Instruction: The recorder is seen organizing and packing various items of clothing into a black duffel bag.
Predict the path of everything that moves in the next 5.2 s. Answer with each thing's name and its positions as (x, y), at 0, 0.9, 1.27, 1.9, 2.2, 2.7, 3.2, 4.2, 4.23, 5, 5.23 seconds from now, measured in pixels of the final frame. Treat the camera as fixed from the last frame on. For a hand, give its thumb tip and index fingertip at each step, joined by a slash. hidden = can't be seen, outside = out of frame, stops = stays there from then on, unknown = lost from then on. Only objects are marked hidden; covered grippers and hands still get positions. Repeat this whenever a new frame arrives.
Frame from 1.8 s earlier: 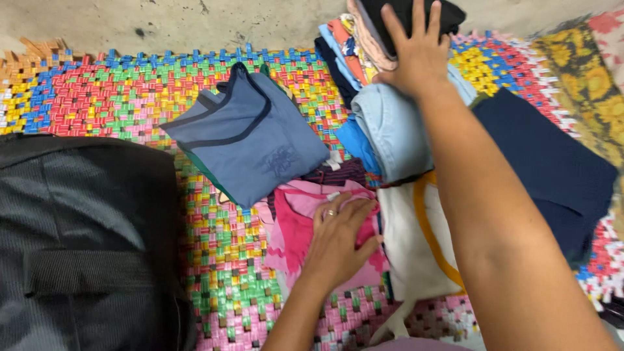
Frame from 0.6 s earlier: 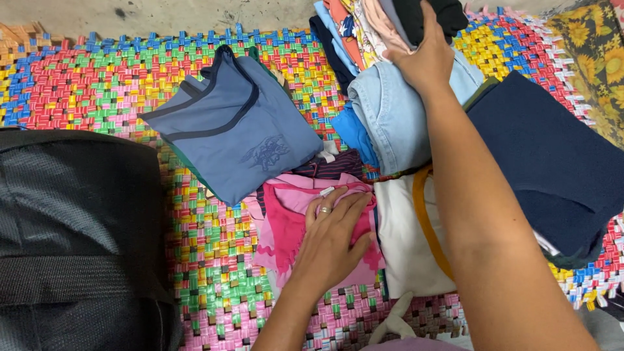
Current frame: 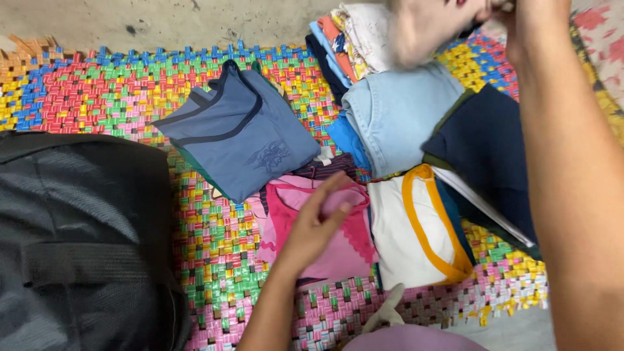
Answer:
black camisole: (389, 77) (331, 209) (331, 214) (348, 212) stops
gray logo shirt with peach garment: (429, 27) (337, 279) (403, 252) stops
white printed garment: (371, 34) (371, 34) (371, 34) (387, 39) (412, 26) (399, 32) (564, 170) (495, 204) stops
yellow patterned garment: (346, 41) (346, 41) (346, 41) (346, 41) (346, 41) (346, 41) (346, 41) (397, 53) (397, 53) (421, 45) (420, 47)
left hand: (349, 206)/(342, 174) (317, 198)/(300, 178) (318, 194)/(312, 175) (338, 203)/(326, 176) (336, 204)/(325, 176) (339, 204)/(329, 176) (342, 205)/(333, 179) (340, 208)/(332, 182) stops
right hand: outside/(521, 11) (318, 246)/(326, 200) (323, 217)/(318, 185) (374, 65)/(396, 38) (435, 24)/(436, 23) (413, 40)/(420, 19) (569, 140)/(535, 123) (367, 75)/(391, 31) (369, 73)/(393, 29) (418, 49)/(410, 49) (405, 51)/(415, 43)

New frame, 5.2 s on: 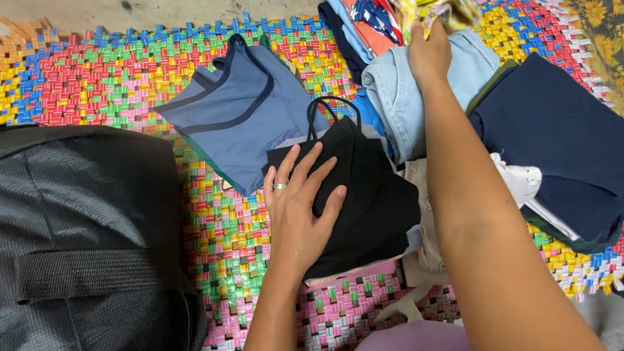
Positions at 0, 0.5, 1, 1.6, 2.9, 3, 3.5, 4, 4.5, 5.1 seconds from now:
white printed garment: (517, 182) (517, 182) (517, 182) (517, 182) (579, 219) (587, 223) (614, 224) (616, 188) (618, 168) outside
yellow patterned garment: (436, 14) (412, 18) (478, 80) (492, 198) (568, 192) (579, 191) outside outside outside outside
orange-trimmed white and teal clothes bundle: (424, 273) (424, 273) (424, 273) (424, 273) (489, 234) (519, 253) (555, 254) (585, 219) (602, 198) outside
navy, white and plaid clothes stack: (556, 144) (556, 144) (556, 144) (556, 144) (556, 144) (556, 144) (556, 144) (556, 144) (556, 144) (542, 152)
left hand: (343, 189)/(335, 162) (345, 185)/(337, 158) (348, 195)/(342, 169) (348, 197)/(342, 171) (413, 228)/(419, 218) (480, 258)/(481, 227) (511, 238)/(546, 219) (553, 247)/(536, 208) (550, 255)/(527, 220) (480, 225)/(448, 179)
right hand: (417, 22)/(428, 14) (390, 42)/(390, 10) (568, 17)/(553, 20) (425, 281)/(420, 220) (526, 232)/(522, 207) (529, 245)/(530, 220) (552, 267)/(593, 223) unknown

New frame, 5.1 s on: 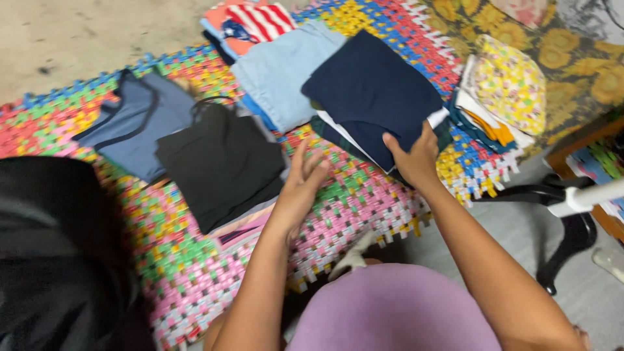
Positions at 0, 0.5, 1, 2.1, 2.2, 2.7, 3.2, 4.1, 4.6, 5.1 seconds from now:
black camisole: (220, 164) (223, 157) (223, 144) (65, 285) (38, 296) outside outside outside outside outside
navy, white and plaid clothes stack: (375, 98) (331, 124) stops
black duffel bag: (66, 258) (66, 258) (66, 258) (13, 332) (8, 334) outside (36, 350) outside (59, 341) (48, 346)
left hand: (322, 164)/(301, 140) (210, 164)/(181, 146) (209, 179)/(192, 164) outside outside outside outside outside outside outside
right hand: (386, 139)/(429, 119) (300, 150)/(303, 101) (232, 196)/(199, 158) (96, 234)/(94, 218) (76, 243)/(72, 228) outside outside outside outside outside

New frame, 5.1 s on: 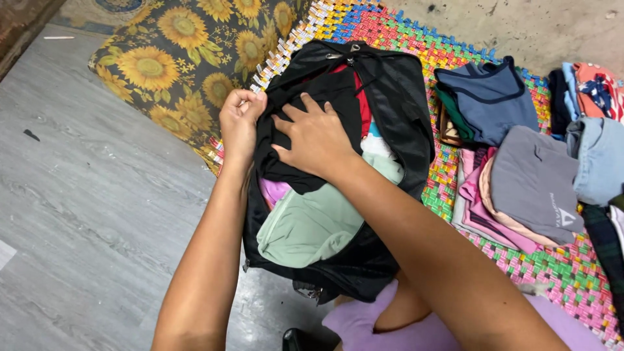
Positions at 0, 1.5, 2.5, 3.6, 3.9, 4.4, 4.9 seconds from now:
black camisole: (307, 132) (318, 137) (314, 144) (305, 125) (317, 123) (354, 97) (354, 97)
mint green garment: (317, 222) (317, 222) (317, 222) (317, 222) (317, 222) (317, 222) (326, 188)
left hand: (262, 94)/(257, 99) (323, 87)/(316, 70) (319, 91)/(315, 62) (352, 145)/(321, 93) (356, 160)/(330, 104) (391, 243)/(392, 201) (396, 165)/(392, 149)
right hand: (275, 151)/(276, 119) (334, 96)/(329, 73) (322, 99)/(320, 81) (315, 96)/(319, 80) (350, 126)/(344, 101) (398, 189)/(413, 184) (403, 124)/(406, 136)

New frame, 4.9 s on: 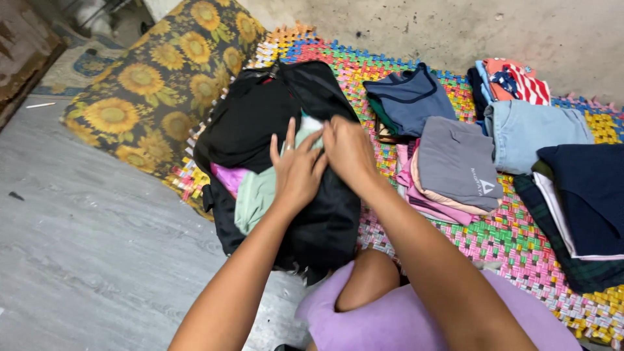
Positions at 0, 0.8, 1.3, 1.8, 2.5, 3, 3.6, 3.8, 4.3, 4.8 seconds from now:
black camisole: (252, 125) (252, 125) (252, 125) (252, 125) (252, 125) (252, 125) (242, 113) (247, 109) (254, 121) (249, 130)
black duffel bag: (283, 166) (295, 138) (299, 136) (293, 149) (286, 141) (290, 142) stops
mint green garment: (265, 187) (314, 139) (313, 126) (319, 132) (335, 118) (321, 124) (323, 126) (323, 126) (323, 126) (320, 136)
left hand: (330, 161)/(325, 148) (343, 102)/(334, 88) (300, 187)/(286, 160) (319, 203)/(314, 185) (311, 193)/(306, 187) (268, 171)/(259, 157) (262, 186)/(247, 175) (264, 182)/(251, 167) (271, 116)/(272, 90) (279, 105)/(275, 102)
right hand: (326, 124)/(334, 135) (321, 206)/(328, 162) (312, 205)/(315, 163) (324, 175)/(335, 166) (326, 168)/(328, 163) (304, 166)/(304, 155) (277, 185)/(263, 178) (275, 179)/(268, 177) (270, 175)/(259, 169) (280, 125)/(285, 99)

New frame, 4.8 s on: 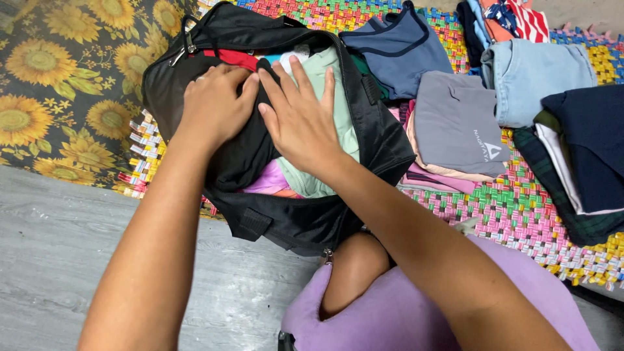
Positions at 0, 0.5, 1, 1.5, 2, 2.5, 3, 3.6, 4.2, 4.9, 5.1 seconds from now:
black camisole: (224, 122) (233, 119) (221, 95) (274, 104) stops
gray logo shirt with peach garment: (458, 124) (458, 124) (458, 124) (480, 117) (461, 106) (460, 119) (501, 90) (462, 120) (527, 92) (499, 95) (516, 94)
two-tone pink top: (439, 180) (439, 180) (439, 180) (439, 180) (439, 180) (439, 180) (522, 115) (470, 147) (538, 88) (521, 95) (538, 92)
purple striped shirt: hidden hidden hidden hidden hidden hidden (433, 145) (461, 140) (489, 135) (464, 132) (473, 129)
light pink folded garment: hidden hidden hidden hidden hidden hidden (432, 189) (444, 158) (457, 127) (425, 148) (425, 149)
mint green garment: (317, 122) (318, 134) (341, 121) stops
left hand: (255, 81)/(249, 76) (264, 80)/(255, 68) (263, 78)/(254, 60) (470, 147)/(480, 110) (412, 138)/(395, 120) (410, 151)/(400, 134) (413, 141)/(402, 120) (401, 161)/(395, 127) (408, 142)/(384, 121) (424, 147)/(418, 139) (420, 153)/(416, 140)
right hand: (262, 109)/(263, 73) (276, 88)/(273, 74) (305, 139)/(295, 109) (427, 178)/(445, 137) (461, 128)/(470, 125) (432, 171)/(439, 131) (493, 132)/(511, 112) (417, 180)/(438, 125) (500, 131)/(526, 104) (486, 135)/(509, 108) (498, 130)/(528, 105)

